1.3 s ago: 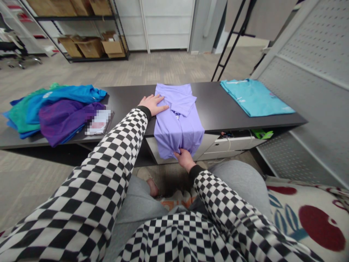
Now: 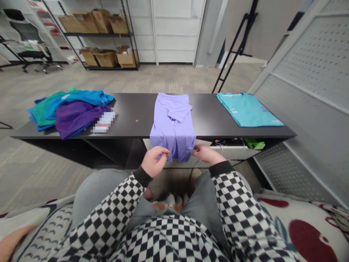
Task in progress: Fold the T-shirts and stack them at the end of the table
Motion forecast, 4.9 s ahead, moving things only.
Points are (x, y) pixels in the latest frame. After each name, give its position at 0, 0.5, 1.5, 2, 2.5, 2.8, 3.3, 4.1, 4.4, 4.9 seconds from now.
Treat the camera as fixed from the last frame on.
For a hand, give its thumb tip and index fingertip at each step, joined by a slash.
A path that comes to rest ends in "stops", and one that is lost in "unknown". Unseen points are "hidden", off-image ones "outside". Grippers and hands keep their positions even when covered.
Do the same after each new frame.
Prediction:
lavender printed T-shirt: (173, 127) (173, 127) (173, 126) (173, 127) (174, 127) (174, 127) (173, 129) (172, 143) (171, 151) (172, 154)
left hand: (166, 153)/(170, 153) (186, 151)/(182, 150) (184, 147)/(183, 147) (175, 150)/(173, 153) (170, 150)/(167, 154) (155, 152)/(151, 149) (163, 156)/(160, 154) (158, 182)/(157, 176) (152, 189)/(150, 171) (134, 201)/(154, 180)
right hand: (191, 153)/(193, 150) (188, 152)/(188, 154) (187, 146)/(185, 145) (186, 146)/(185, 147) (178, 147)/(179, 147) (178, 148)/(180, 148) (177, 154)/(179, 153) (180, 181)/(181, 175) (191, 190)/(194, 177) (204, 203)/(194, 183)

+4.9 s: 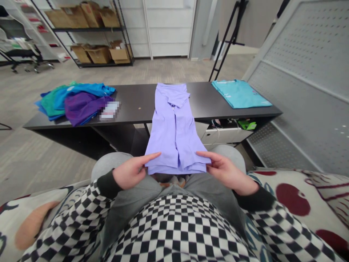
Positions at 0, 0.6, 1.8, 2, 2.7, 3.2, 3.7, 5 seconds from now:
lavender printed T-shirt: (175, 131) (175, 122) (174, 106) (174, 107) (174, 107) (173, 98) (173, 101) (177, 82)
left hand: (145, 171)/(161, 154) (150, 146)/(159, 140) (162, 86)/(165, 85) (162, 86)/(162, 84) (159, 85)/(158, 83) (163, 126)/(168, 111) (159, 122)/(167, 121) (147, 66)/(145, 69)
right hand: (204, 167)/(195, 153) (207, 140)/(199, 137) (184, 86)/(183, 85) (184, 85)/(185, 82) (188, 81)/(188, 77) (183, 123)/(177, 107) (188, 120)/(180, 117) (207, 64)/(207, 73)

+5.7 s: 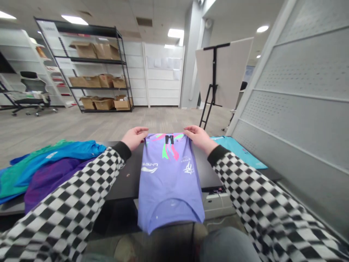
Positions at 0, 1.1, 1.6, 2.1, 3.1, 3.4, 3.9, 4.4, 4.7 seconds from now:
left hand: (150, 134)/(147, 132) (153, 149)/(154, 151) (152, 149)/(150, 152) (151, 151)/(151, 149) (151, 150)/(152, 149) (152, 151)/(152, 149) (153, 148)/(154, 148) (150, 152)/(154, 149) (152, 151)/(153, 150)
right hand: (184, 132)/(184, 131) (187, 149)/(184, 150) unknown

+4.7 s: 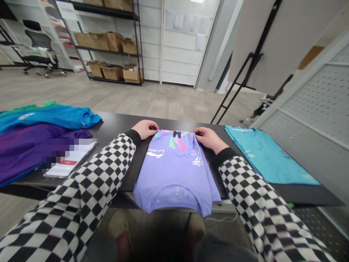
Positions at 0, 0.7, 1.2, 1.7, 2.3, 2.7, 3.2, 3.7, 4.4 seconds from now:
left hand: (157, 132)/(158, 131) (153, 127)/(157, 127) (154, 126)/(159, 125) (157, 130)/(160, 128) (153, 127)/(156, 128) (151, 127)/(153, 127) (150, 127)/(152, 127) (157, 129)/(153, 133) (157, 129)/(155, 130)
right hand: (194, 136)/(192, 135) (199, 133)/(194, 132) (195, 133)/(194, 131) (196, 135)/(194, 133) (201, 132)/(200, 133) (202, 133)/(201, 133) (203, 133)/(201, 132) (197, 134)/(199, 139) (195, 134)/(199, 136)

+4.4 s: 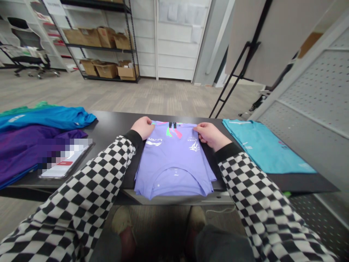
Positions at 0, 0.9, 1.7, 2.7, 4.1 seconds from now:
lavender printed T-shirt: (174, 159) (174, 159) (175, 158) (176, 158) (185, 150)
left hand: (153, 126)/(152, 127) (156, 129)/(149, 132) (153, 123)/(149, 122) (171, 138)/(171, 124) (166, 167)/(163, 146)
right hand: (192, 129)/(196, 130) (191, 133)/(199, 135) (196, 126)/(198, 129) (193, 126)/(198, 118) (209, 192)/(201, 171)

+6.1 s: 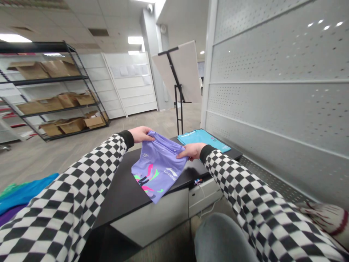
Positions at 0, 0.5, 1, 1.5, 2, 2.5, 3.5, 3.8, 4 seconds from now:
lavender printed T-shirt: (159, 165) (160, 155) (205, 154) (227, 161) (212, 148) (211, 140) (203, 148) (203, 149) (201, 148)
left hand: (156, 142)/(155, 139) (144, 138)/(141, 132) (184, 129)/(179, 130) (210, 152)/(210, 159) (197, 129)/(196, 132) (199, 122)/(197, 126) (183, 131)/(182, 130) (201, 144)/(194, 137) (195, 142)/(189, 138)
right hand: (174, 158)/(178, 157) (177, 140)/(183, 134) (226, 116)/(225, 114) (249, 133)/(246, 134) (215, 123)/(217, 122) (218, 114)/(218, 114) (200, 129)/(200, 126) (199, 140)/(200, 135) (198, 140)/(201, 135)

